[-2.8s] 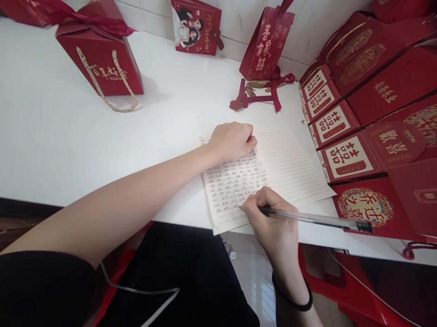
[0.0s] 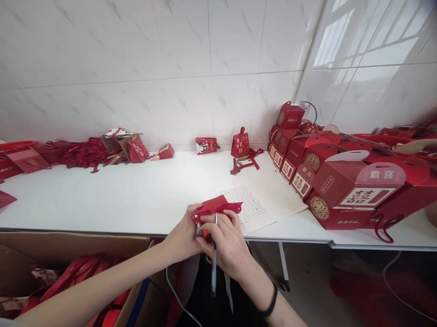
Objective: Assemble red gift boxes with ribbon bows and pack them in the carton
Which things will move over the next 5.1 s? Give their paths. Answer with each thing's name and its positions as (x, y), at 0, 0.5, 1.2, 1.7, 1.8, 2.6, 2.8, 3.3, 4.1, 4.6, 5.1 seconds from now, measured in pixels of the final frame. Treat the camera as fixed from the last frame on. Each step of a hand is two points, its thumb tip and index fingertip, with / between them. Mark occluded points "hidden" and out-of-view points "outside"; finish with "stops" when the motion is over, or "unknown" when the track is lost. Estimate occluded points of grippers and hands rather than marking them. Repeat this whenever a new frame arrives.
red gift box with ribbon bow and gold rope handles: (216, 214) (222, 219) (229, 216) (230, 215) (229, 216) (227, 225) stops
clear pen with black cap: (214, 257) (203, 266) (206, 244) (216, 242) (216, 242) (267, 192) (264, 185) stops
left hand: (212, 242)/(208, 208) (209, 216)/(212, 211) (215, 209)/(218, 214) (223, 211)/(220, 215) (223, 209)/(220, 214) (221, 208)/(218, 211) (221, 208)/(218, 211) (220, 208)/(222, 210) (220, 208)/(222, 206) (220, 207)/(218, 208) (221, 206)/(217, 207)
right hand: (201, 234)/(201, 233) (208, 234)/(201, 236) (210, 223)/(205, 223) (209, 226)/(212, 241) (208, 227)/(214, 244) (274, 184)/(272, 178) (262, 181)/(259, 180) (231, 195)/(232, 203) (231, 198)/(225, 197) (229, 202)/(222, 197) (225, 203)/(223, 195)

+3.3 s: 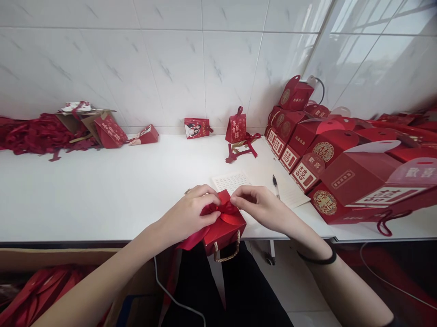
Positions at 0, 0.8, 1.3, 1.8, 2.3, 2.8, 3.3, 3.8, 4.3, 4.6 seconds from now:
right hand: (232, 197)/(233, 206) (231, 199)/(224, 199) (229, 203)/(221, 198) (225, 208)/(222, 196) (229, 203)/(227, 197) (230, 202)/(225, 195) (226, 195)/(226, 191) (229, 187)/(231, 190) (230, 203)/(238, 210) (239, 211)/(248, 219)

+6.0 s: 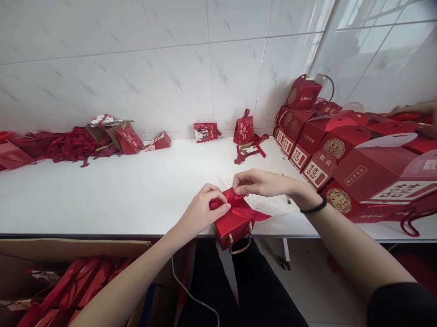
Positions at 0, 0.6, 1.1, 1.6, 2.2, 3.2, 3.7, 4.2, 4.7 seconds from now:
red gift box with ribbon bow and gold rope handles: (232, 220) (230, 210) (236, 208) (237, 217) stops
left hand: (229, 204)/(227, 207) (232, 202)/(225, 209) (231, 203)/(225, 209) (234, 208)/(230, 211) (233, 205)/(229, 208) (213, 207)/(210, 209) (212, 209)/(218, 207) (213, 211)/(214, 215) (215, 204)/(210, 208)
right hand: (235, 191)/(239, 195) (216, 232)/(221, 227) (218, 219)/(214, 229) (231, 240)/(225, 247) (255, 208)/(263, 224) (235, 190)/(236, 196) (239, 195)/(244, 198) stops

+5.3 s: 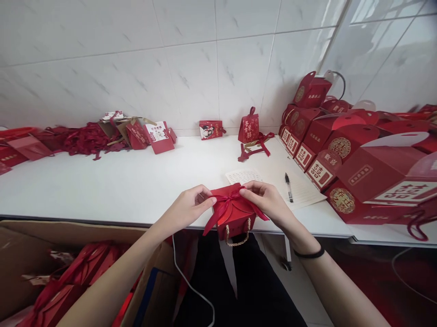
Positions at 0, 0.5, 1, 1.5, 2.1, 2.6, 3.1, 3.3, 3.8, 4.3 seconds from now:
left hand: (216, 197)/(212, 202) (216, 192)/(208, 206) (214, 194)/(207, 209) (215, 194)/(206, 207) (215, 195)/(207, 209) (214, 200)/(205, 210) (207, 194)/(202, 209) (206, 195)/(203, 210) stops
right hand: (238, 190)/(241, 193) (239, 190)/(249, 201) (243, 189)/(253, 202) (244, 190)/(254, 203) (246, 193)/(252, 205) (238, 192)/(246, 206) stops

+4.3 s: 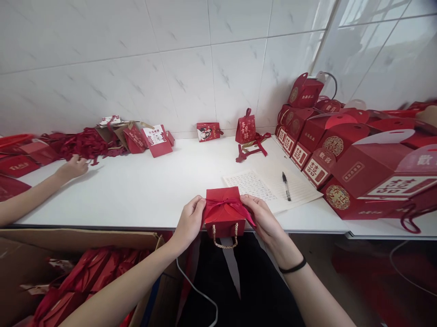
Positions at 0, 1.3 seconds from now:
red gift box with ribbon bow and gold rope handles: (224, 213) (235, 216)
left hand: (204, 199)/(201, 212) (232, 249)/(242, 254)
right hand: (239, 196)/(244, 208) (239, 241)/(269, 192)

